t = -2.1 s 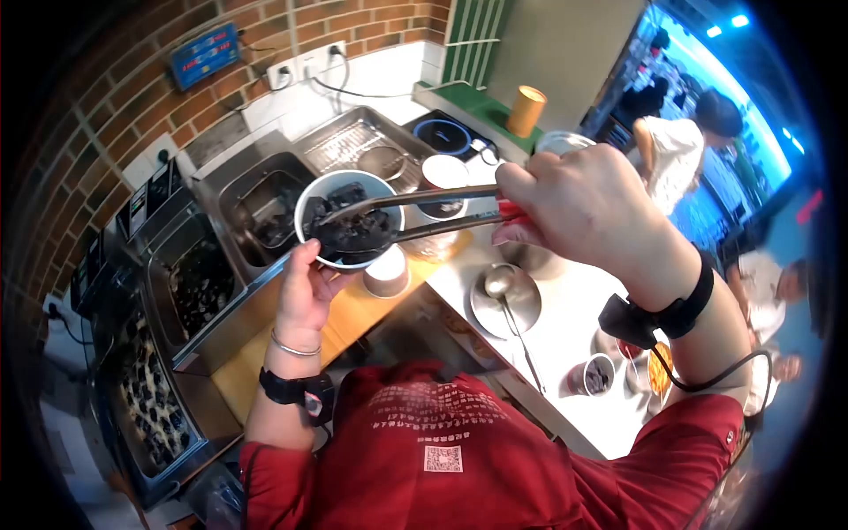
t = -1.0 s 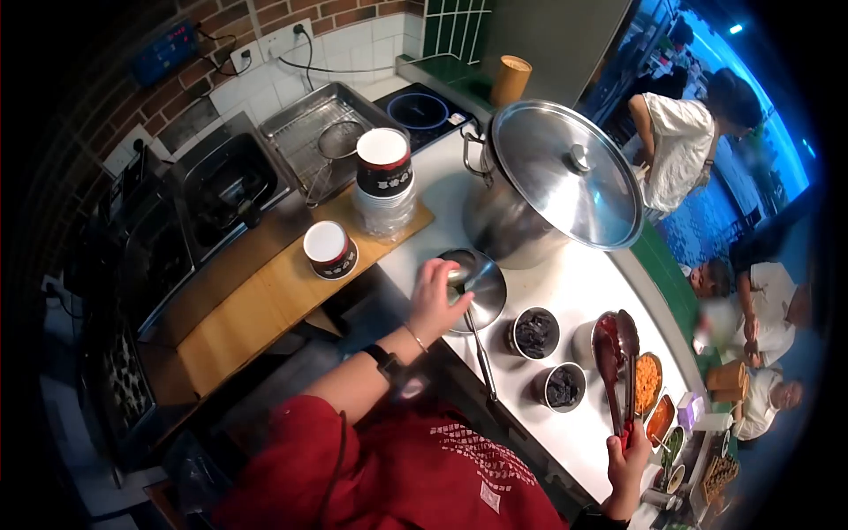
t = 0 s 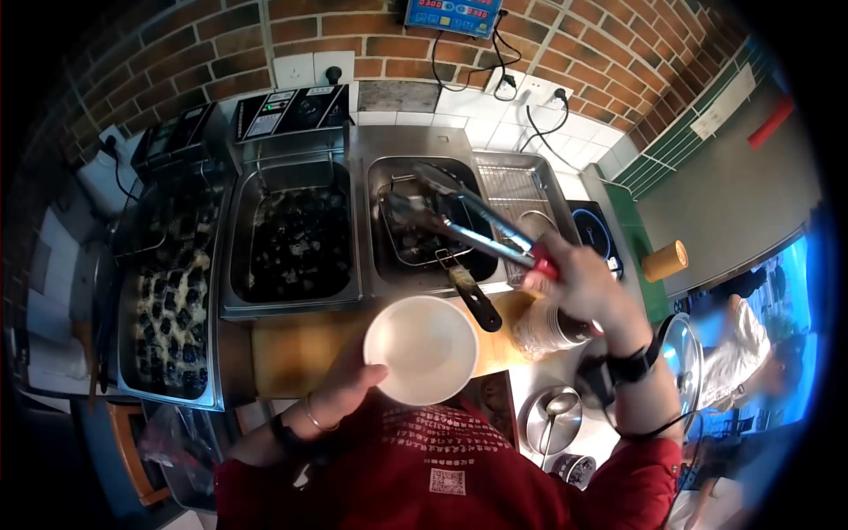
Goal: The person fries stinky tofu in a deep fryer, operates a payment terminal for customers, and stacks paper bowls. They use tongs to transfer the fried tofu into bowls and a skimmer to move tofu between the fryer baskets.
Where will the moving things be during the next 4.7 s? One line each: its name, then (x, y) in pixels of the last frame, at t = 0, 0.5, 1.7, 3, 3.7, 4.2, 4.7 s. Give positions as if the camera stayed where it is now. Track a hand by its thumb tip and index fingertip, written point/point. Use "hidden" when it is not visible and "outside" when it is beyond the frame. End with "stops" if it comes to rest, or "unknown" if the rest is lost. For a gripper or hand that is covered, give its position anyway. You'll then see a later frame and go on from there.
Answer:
red-handled metal tongs: (474, 225) (476, 212) (488, 194) (458, 210) (453, 214) (461, 211) (481, 176)
black and white paper bowl: (420, 350) (375, 334) (353, 232) (322, 261) (332, 268) (339, 257) (367, 216)
left hand: (390, 367)/(405, 313) (346, 341)/(359, 315) (339, 251)/(327, 237) (303, 281)/(297, 256) (311, 284)/(304, 259) (317, 274)/(310, 249) (351, 230)/(332, 216)
right hand: (523, 283)/(544, 258) (502, 216)/(514, 189) (533, 223)/(549, 211) (485, 221)/(502, 195) (483, 222)/(495, 198) (493, 213)/(504, 207) (537, 195)/(558, 184)

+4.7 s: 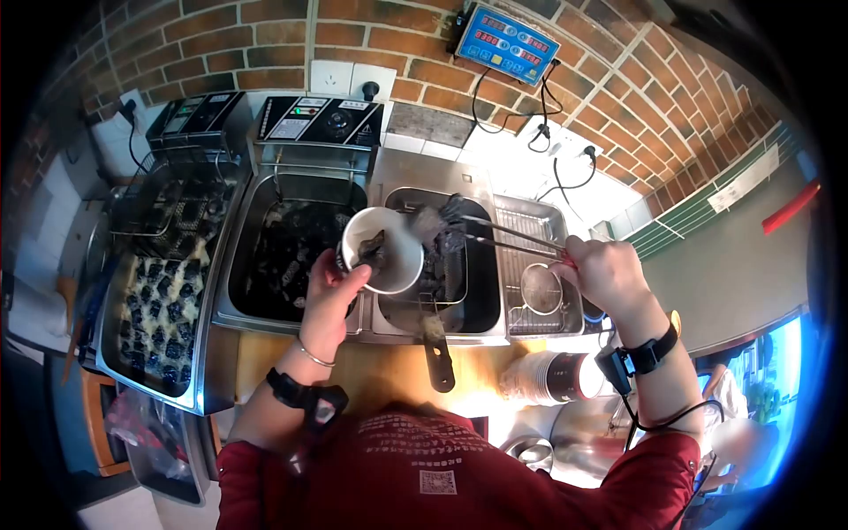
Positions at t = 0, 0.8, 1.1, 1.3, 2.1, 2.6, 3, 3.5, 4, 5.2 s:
red-handled metal tongs: (506, 236) (444, 297) (434, 300) (448, 292) (467, 260) (453, 263) (486, 242) (469, 278) (471, 251) (442, 277)
black and white paper bowl: (380, 250) (394, 300) (396, 301) (393, 300) (346, 272) (357, 284) (351, 270) (376, 280) (344, 258) (372, 270)
left hand: (364, 267)/(346, 246) (372, 314)/(353, 277) (374, 316)/(353, 282) (360, 310)/(354, 280) (315, 289)/(325, 270) (325, 302)/(331, 278) (329, 289)/(326, 269) (343, 289)/(349, 277) (311, 276)/(325, 263) (344, 282)/(349, 269)
right hand: (558, 266)/(579, 258) (495, 317)/(518, 296) (478, 318)/(494, 304) (489, 309)/(517, 290) (498, 277)/(517, 256) (476, 271)/(490, 259) (523, 268)/(542, 257) (523, 300)/(546, 271) (504, 271)/(526, 254) (496, 308)/(520, 288)

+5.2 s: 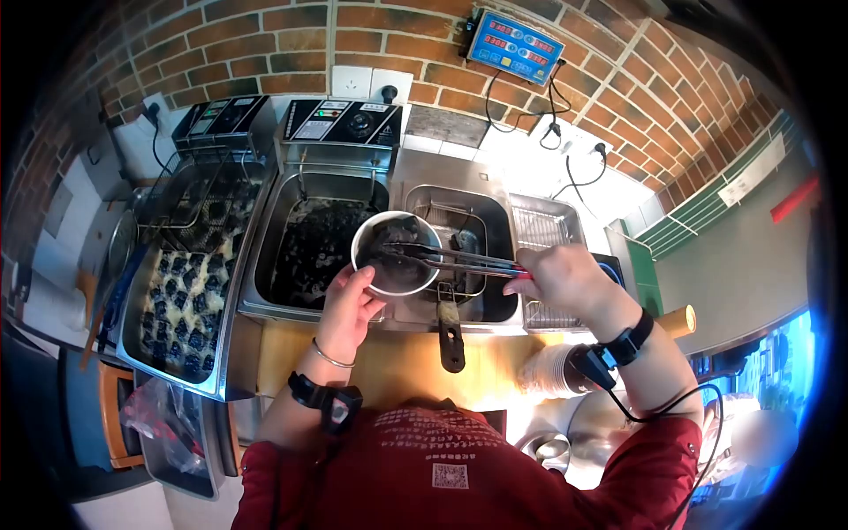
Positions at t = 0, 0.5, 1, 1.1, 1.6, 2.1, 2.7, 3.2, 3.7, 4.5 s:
red-handled metal tongs: (461, 261) (471, 297) (573, 338) (572, 376) outside outside outside (618, 502) (683, 369) (454, 258)
black and white paper bowl: (396, 253) (422, 287) (479, 320) (509, 347) (578, 518) outside outside hidden hidden hidden
black and white paper bowl: (583, 368) (583, 368) (583, 368) (583, 368) (583, 368) (583, 368) (583, 368) (626, 365) (586, 411) (356, 356)
left hand: (369, 267)/(373, 257) (390, 292)/(398, 275) (432, 308)/(444, 298) (460, 333)/(471, 319) (554, 505)/(559, 483) outside (606, 505)/(616, 497) (634, 380)/(642, 375) (583, 361)/(583, 360) (342, 367)/(339, 339)
right hand: (512, 289)/(534, 271) (520, 321)/(545, 302) (619, 394)/(636, 375) (614, 427)/(632, 411) outside outside outside outside (623, 415)/(635, 402) (477, 273)/(498, 255)

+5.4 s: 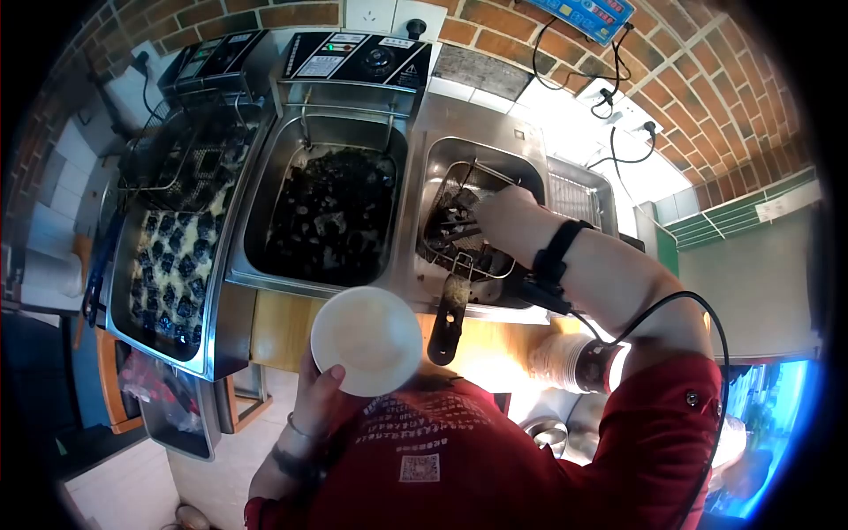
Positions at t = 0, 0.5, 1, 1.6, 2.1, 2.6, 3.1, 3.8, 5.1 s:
red-handled metal tongs: (464, 225) (543, 216) (533, 249) (548, 215) (506, 230) (503, 220) (531, 240) (483, 202) (547, 240)
black and white paper bowl: (366, 341) (386, 231) (427, 238) (371, 205) (377, 221) (373, 216) (408, 216) (377, 215) (387, 218)
left hand: (342, 366)/(339, 319) (364, 253)/(346, 221) (403, 263)/(385, 205) (348, 224)/(361, 210) (349, 238)/(358, 216) (353, 236)/(350, 211) (384, 229)/(374, 201) (345, 231)/(356, 213) (355, 233)/(367, 215)
right hand: (506, 236)/(507, 228) (580, 254)/(599, 245) (597, 284)/(621, 248) (619, 255)/(646, 222) (525, 240)/(554, 244) (539, 244)/(557, 242) (590, 275)/(618, 241) (503, 211)/(536, 228) (614, 273)/(631, 260)

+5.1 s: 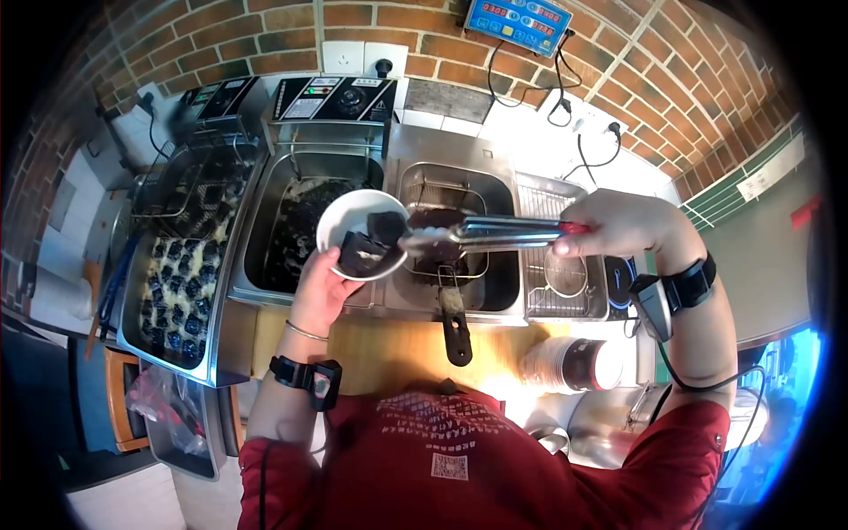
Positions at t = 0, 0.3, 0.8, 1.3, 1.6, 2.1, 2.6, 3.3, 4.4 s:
red-handled metal tongs: (493, 233) (494, 231) (478, 245) (459, 241) (493, 222) (448, 252) (450, 250) (444, 230) (460, 262)
black and white paper bowl: (364, 236) (359, 230) (357, 238) (386, 250) (362, 243) (346, 252) (334, 260) (334, 276) (370, 286)
left hand: (334, 246)/(345, 232) (326, 244)/(341, 233) (326, 252)/(338, 236) (354, 257)/(357, 239) (330, 252)/(343, 242) (309, 263)/(327, 248) (300, 278)/(309, 254) (305, 296)/(307, 269) (335, 292)/(348, 266)
right hand: (555, 252)/(582, 243) (533, 243)/(549, 220) (515, 248)/(529, 237) (523, 254)/(542, 224) (556, 245)/(578, 203) (477, 264)/(495, 247) (481, 258)/(496, 244) (473, 240)/(493, 228) (525, 273)/(549, 228)

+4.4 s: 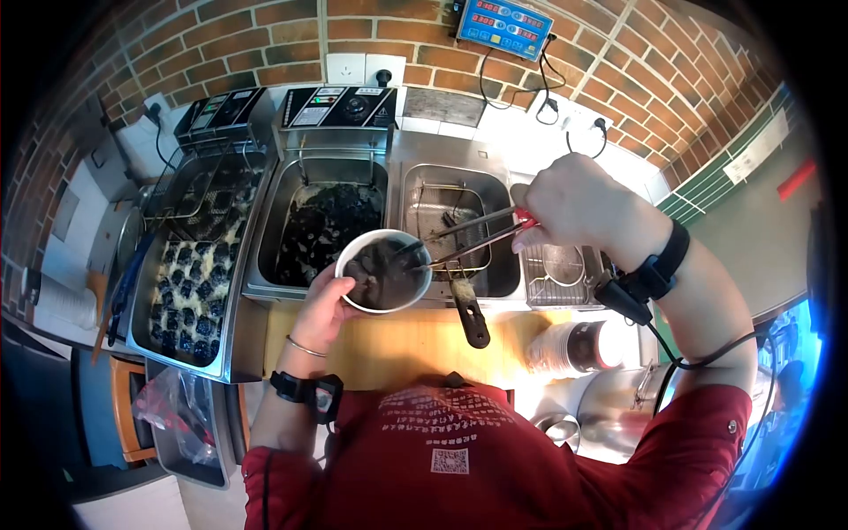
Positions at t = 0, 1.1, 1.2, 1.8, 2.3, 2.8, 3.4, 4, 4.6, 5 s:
red-handled metal tongs: (466, 238) (468, 219) (472, 220) (417, 274) (453, 256) (483, 253) (461, 261) stops
black and white paper bowl: (383, 272) (340, 301) (336, 304) (362, 304) (333, 354) (410, 351) stops
wooden-handled wire skimmer: (114, 276) (114, 276) (114, 276) (114, 276) (114, 276) (114, 276) (114, 276) (115, 289) (86, 248) (239, 224)
right hand: (525, 245)/(543, 205) (490, 232)/(507, 227) (498, 233)/(516, 229) (496, 288)/(523, 258) (514, 302)/(544, 267) (511, 284)/(530, 265) (499, 264)/(501, 237) (146, 433)/(144, 417) (69, 352)/(76, 335) (181, 380)/(187, 348)

